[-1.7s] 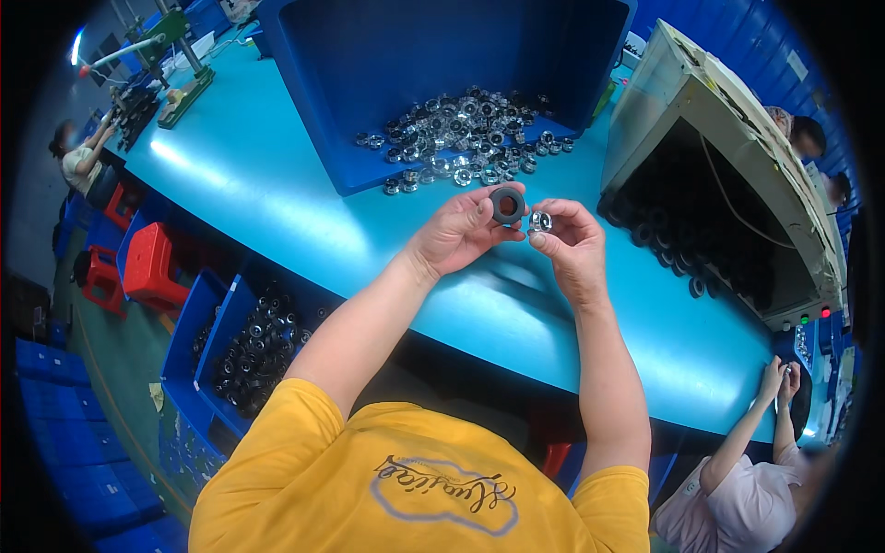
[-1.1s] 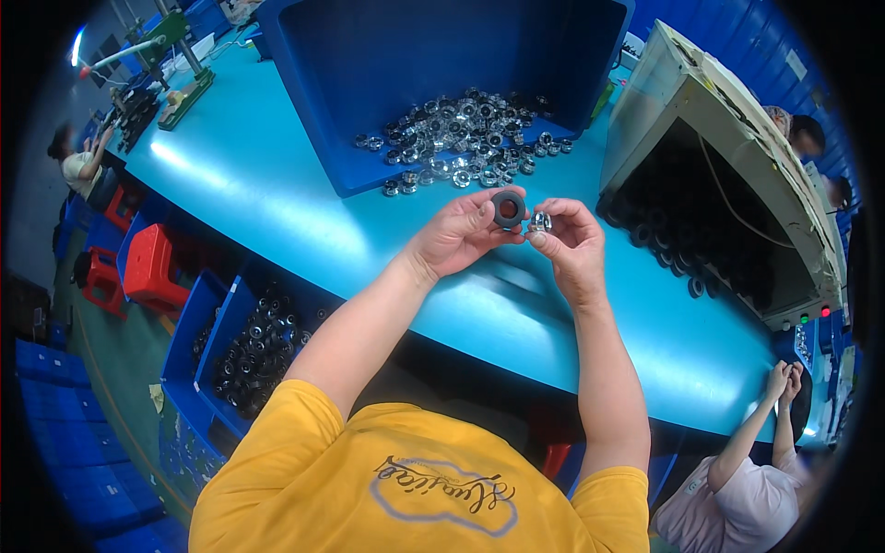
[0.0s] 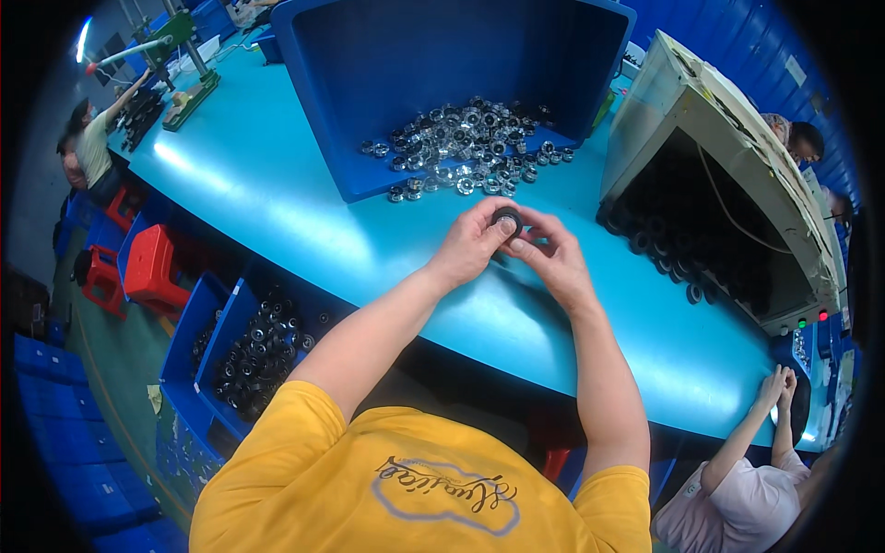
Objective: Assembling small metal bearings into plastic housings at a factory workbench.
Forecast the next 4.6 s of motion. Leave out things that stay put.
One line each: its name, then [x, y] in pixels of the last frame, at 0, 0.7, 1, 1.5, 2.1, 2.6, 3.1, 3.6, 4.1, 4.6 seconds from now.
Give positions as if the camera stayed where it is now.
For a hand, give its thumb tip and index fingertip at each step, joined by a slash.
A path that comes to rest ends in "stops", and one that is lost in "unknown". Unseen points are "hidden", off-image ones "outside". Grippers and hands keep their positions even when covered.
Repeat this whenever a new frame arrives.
black rubber ring housing: [506, 221] [510, 222] [509, 226] [516, 242] [517, 237] [511, 235] [512, 230] [502, 219] [505, 225] [506, 225]
shiny metal bearing hub: [506, 224] [509, 223] [509, 226] [518, 242] [519, 236] [513, 235] [513, 230] [500, 218] stops
left hand: [515, 223]/[521, 210] [515, 229]/[523, 204] [519, 250]/[527, 206] [517, 257]/[530, 218] [517, 254]/[527, 219] [520, 251]/[529, 221] [526, 247]/[529, 214] [505, 225]/[522, 211] [480, 195]/[529, 237] [508, 226]/[521, 224]
right hand: [510, 247]/[516, 216] [508, 246]/[508, 217] [517, 243]/[516, 220] [521, 246]/[520, 231] [512, 241]/[518, 230] [516, 235]/[519, 229] [531, 225]/[518, 220] [610, 273]/[566, 246] [553, 225]/[544, 235] [609, 293]/[591, 287]

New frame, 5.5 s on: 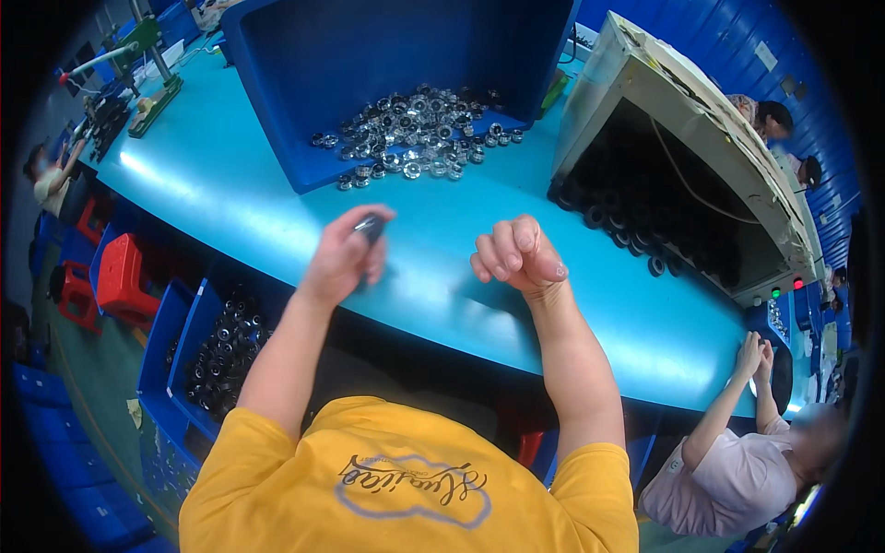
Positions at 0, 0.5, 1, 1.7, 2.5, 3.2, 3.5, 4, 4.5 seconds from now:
black rubber ring housing: [369, 228] [232, 345] [247, 343] [247, 345] [261, 345] [338, 378] [357, 381] [343, 384] hidden
shiny metal bearing hub: [366, 225] [232, 345] [247, 343] [247, 345] [289, 361] [340, 377] [341, 379] [343, 383] hidden
left hand: [351, 240]/[387, 219] [245, 352]/[238, 336] [259, 354]/[251, 339] [261, 357]/[252, 329] [252, 357]/[274, 335] [343, 396]/[337, 358] [350, 394]/[350, 368] [355, 402]/[352, 364] [254, 368]/[247, 348]
right hand: [568, 277]/[525, 249] [532, 258]/[527, 257] [516, 241]/[512, 246] [518, 248]/[513, 249] [476, 254]/[473, 253] [350, 381]/[346, 362] [358, 382]/[355, 368] [353, 386]/[350, 373] [425, 430]/[422, 426]

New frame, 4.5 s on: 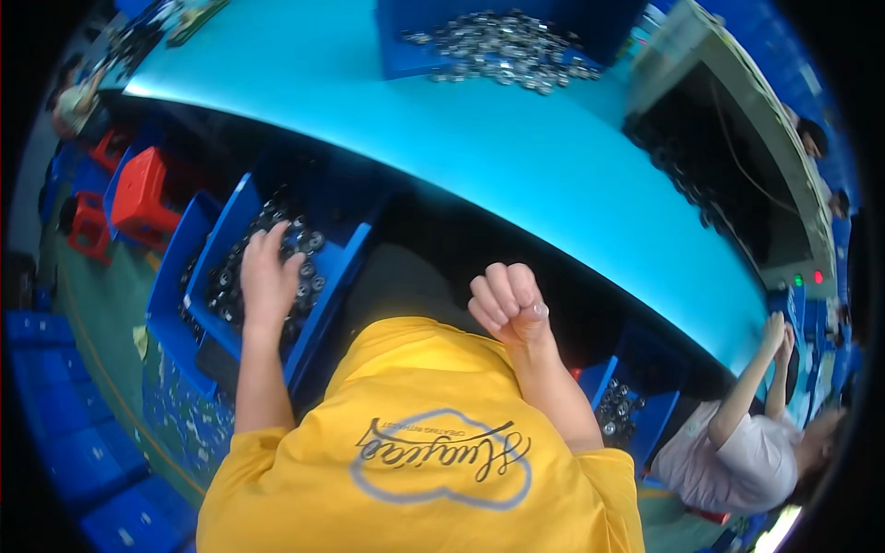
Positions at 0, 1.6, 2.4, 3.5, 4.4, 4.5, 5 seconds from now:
left hand: [305, 256]/[301, 231] [485, 319]/[481, 321] [487, 342]/[482, 331] [460, 334]/[470, 330] [465, 320]/[471, 321] [467, 319]/[470, 321] [467, 327]/[467, 329]
right hand: [531, 310]/[521, 310] [478, 326]/[492, 308] [490, 324]/[511, 314] [477, 335]/[499, 324] [486, 329]/[496, 317] [491, 331]/[499, 320] [493, 337]/[494, 332]

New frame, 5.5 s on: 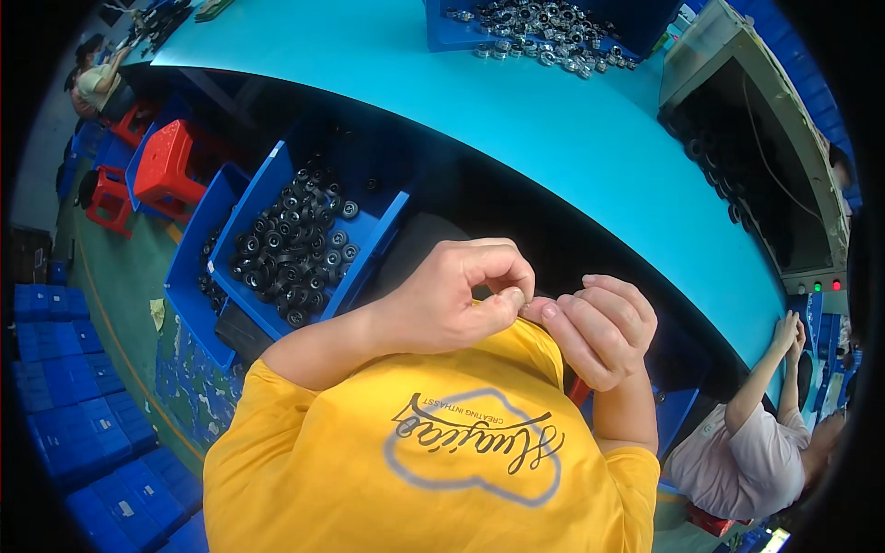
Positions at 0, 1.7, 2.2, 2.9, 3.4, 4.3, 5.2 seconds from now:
left hand: [517, 303]/[516, 303] [500, 316]/[502, 321] [500, 313]/[502, 321] [525, 323]/[520, 306] [551, 323]/[551, 300] [585, 294]/[600, 277] [591, 176]/[595, 167]
right hand: [540, 314]/[546, 306] [519, 321]/[529, 320] [524, 324]/[531, 324] [532, 313]/[546, 311] [547, 305]/[565, 303] [601, 275]/[590, 282] [713, 191]/[728, 184]

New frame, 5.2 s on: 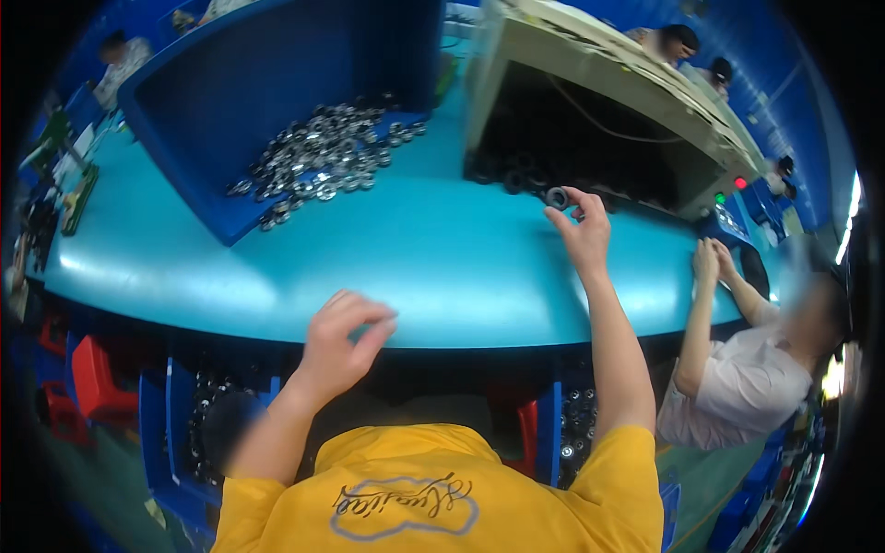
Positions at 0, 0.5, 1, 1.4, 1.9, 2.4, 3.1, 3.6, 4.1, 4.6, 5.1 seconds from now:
black rubber ring housing: [557, 198] [356, 247] [344, 242] [350, 249] [355, 257] [356, 260] [352, 256] [346, 254] [332, 248] [348, 252] [343, 251]
shiny metal bearing hub: hidden [347, 182] [366, 177] [387, 173] [384, 228] [378, 236] [376, 235] [375, 239] [357, 246] [345, 257] [338, 255]
left hand: [389, 324]/[389, 312] [327, 241]/[359, 224] [316, 236]/[348, 222] [360, 257]/[347, 226] [379, 271]/[358, 239] [376, 274]/[358, 241] [376, 268]/[351, 240] [362, 257]/[347, 240] [301, 239]/[341, 234] [328, 241]/[360, 237] [343, 252]/[353, 238]
right hand: [548, 216]/[563, 196] [369, 256]/[363, 221] [368, 188]/[368, 168] [378, 179]/[384, 167] [390, 228]/[385, 220] [386, 234]/[380, 224] [381, 247]/[375, 224] [378, 251]/[374, 226] [363, 262]/[366, 236] [354, 267]/[357, 244] [356, 255]/[355, 232]

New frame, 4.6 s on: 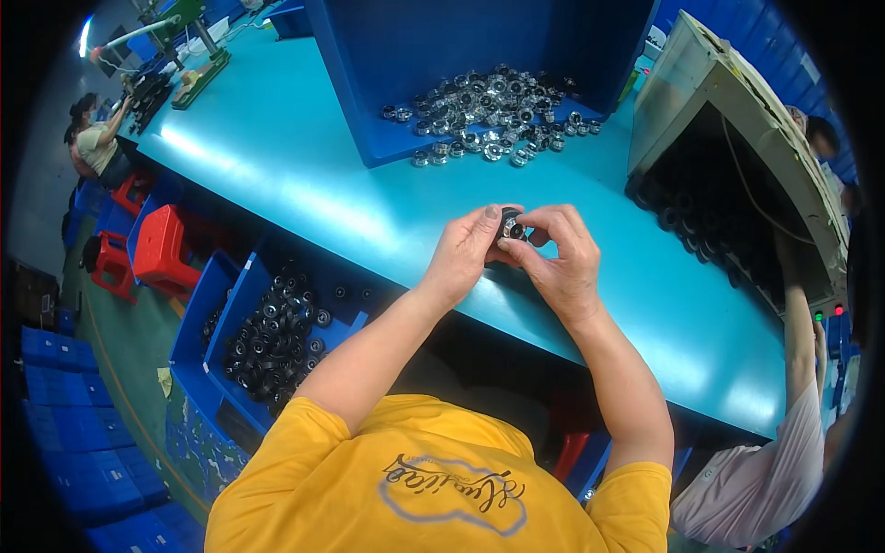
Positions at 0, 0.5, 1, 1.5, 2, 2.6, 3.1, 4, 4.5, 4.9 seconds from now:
left hand: [495, 206]/[523, 214] [505, 222]/[515, 212] [509, 230]/[516, 221] [514, 228]/[521, 210] [517, 231]/[524, 212] [527, 245]/[528, 203] [519, 249]/[528, 206] [530, 257]/[526, 212] [530, 251]/[531, 215] [523, 246]/[527, 211]
right hand: [509, 242]/[524, 220] [517, 231]/[521, 206] [517, 236]/[515, 230] [523, 230]/[517, 225] [524, 228]/[519, 228] [527, 226]/[523, 225] [519, 232]/[523, 226] [527, 230]/[523, 229] [535, 224]/[524, 227] [532, 221]/[522, 225]

